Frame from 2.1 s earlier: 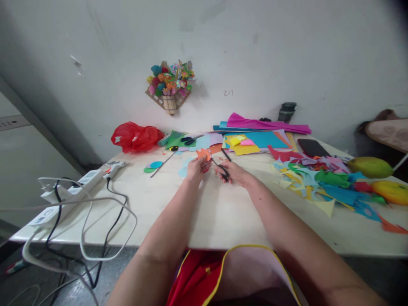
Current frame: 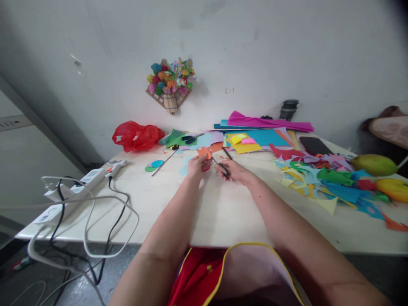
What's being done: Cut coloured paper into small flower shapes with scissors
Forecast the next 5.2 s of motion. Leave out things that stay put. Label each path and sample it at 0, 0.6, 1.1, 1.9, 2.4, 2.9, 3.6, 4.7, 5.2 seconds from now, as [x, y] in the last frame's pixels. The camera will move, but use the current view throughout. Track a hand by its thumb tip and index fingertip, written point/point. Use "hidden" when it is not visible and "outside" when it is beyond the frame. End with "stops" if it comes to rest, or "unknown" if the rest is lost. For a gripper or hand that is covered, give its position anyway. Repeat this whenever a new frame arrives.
black-handled scissors: [221, 167] [221, 167] [221, 167] [222, 167] [223, 167] [225, 166] [230, 168] [232, 174] [232, 175]
orange paper flower: [205, 153] [204, 153] [205, 153] [204, 153] [204, 153] [204, 152] [207, 156] [210, 164] [210, 166]
left hand: [209, 153]/[207, 155] [210, 152]/[205, 156] [209, 153]/[204, 156] [209, 152]/[202, 155] [209, 153]/[203, 156] [208, 152]/[202, 156] [210, 160]/[207, 159] [213, 169]/[209, 166] [213, 169]/[211, 167]
right hand: [212, 167]/[219, 170] [214, 167]/[218, 170] [213, 165]/[218, 170] [213, 166]/[219, 169] [214, 165]/[219, 170] [218, 166]/[220, 172] [227, 172]/[229, 175] [228, 182]/[231, 181] [228, 184]/[230, 183]

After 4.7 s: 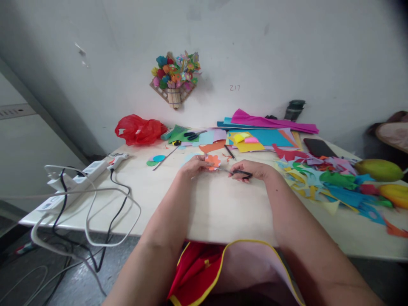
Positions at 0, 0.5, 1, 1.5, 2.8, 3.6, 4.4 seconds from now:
orange paper flower: [212, 162] [212, 163] [212, 163] [212, 163] [211, 162] [211, 161] [203, 151]
left hand: [215, 166]/[211, 163] [215, 166]/[213, 164] [215, 168]/[213, 164] [215, 167]/[212, 163] [212, 165]/[211, 160] [211, 164]/[208, 159] [204, 153]/[201, 151]

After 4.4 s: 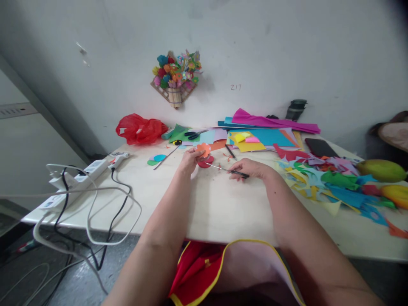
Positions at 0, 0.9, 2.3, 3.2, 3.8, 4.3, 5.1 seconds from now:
black-handled scissors: [230, 171] hidden [226, 162] stops

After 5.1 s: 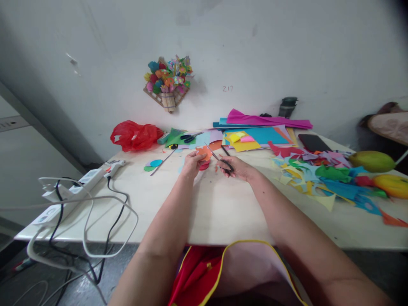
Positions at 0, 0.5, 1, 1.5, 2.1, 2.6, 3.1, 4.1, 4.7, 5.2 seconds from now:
black-handled scissors: [223, 162] [223, 163] [223, 163] [223, 163] [224, 163] [224, 163] [224, 163] [222, 163] [224, 164] [232, 169]
left hand: [207, 155]/[201, 155] [207, 155]/[201, 155] [207, 155]/[202, 155] [208, 155]/[201, 155] [206, 155]/[201, 155] [206, 156]/[202, 154] [205, 157]/[202, 153] [205, 154]/[201, 153] [205, 157]/[201, 155] [204, 163]/[201, 162]
right hand: [217, 163]/[220, 167] [215, 164]/[220, 167] [215, 164]/[220, 168] [216, 163]/[221, 167] [217, 165]/[221, 167] [217, 166]/[220, 168] [217, 166]/[220, 168] [215, 166]/[220, 166] [220, 166]/[220, 170] [230, 175]/[233, 175]

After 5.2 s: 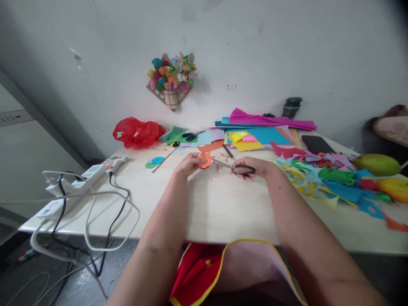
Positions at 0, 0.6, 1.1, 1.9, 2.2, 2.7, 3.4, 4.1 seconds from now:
black-handled scissors: [234, 168] [236, 173] [233, 177] [232, 168] [228, 172] stops
orange paper flower: [205, 159] [211, 168] [213, 171] [204, 153] [207, 154] [217, 159] [224, 158] [226, 160]
lavender paper circle: [192, 175] [192, 175] [192, 175] [192, 175] [192, 175] [192, 175] [192, 175] [222, 156]
left hand: [206, 162]/[203, 161] [209, 171]/[209, 167] [211, 174]/[210, 171] [205, 155]/[203, 156] [210, 156]/[208, 156] [220, 161]/[217, 160] [218, 163]/[223, 149] [223, 156]/[219, 158]
right hand: [232, 174]/[234, 175] [233, 182]/[236, 180] [230, 188]/[233, 184] [231, 175]/[236, 174] [227, 167]/[230, 171] [217, 156]/[222, 162] [226, 158]/[228, 157] [223, 151]/[227, 159]

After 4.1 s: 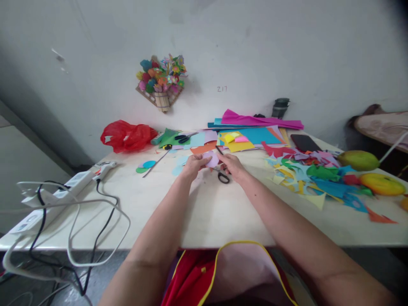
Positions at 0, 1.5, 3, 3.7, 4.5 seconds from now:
lavender paper circle: [210, 159] [200, 182] stops

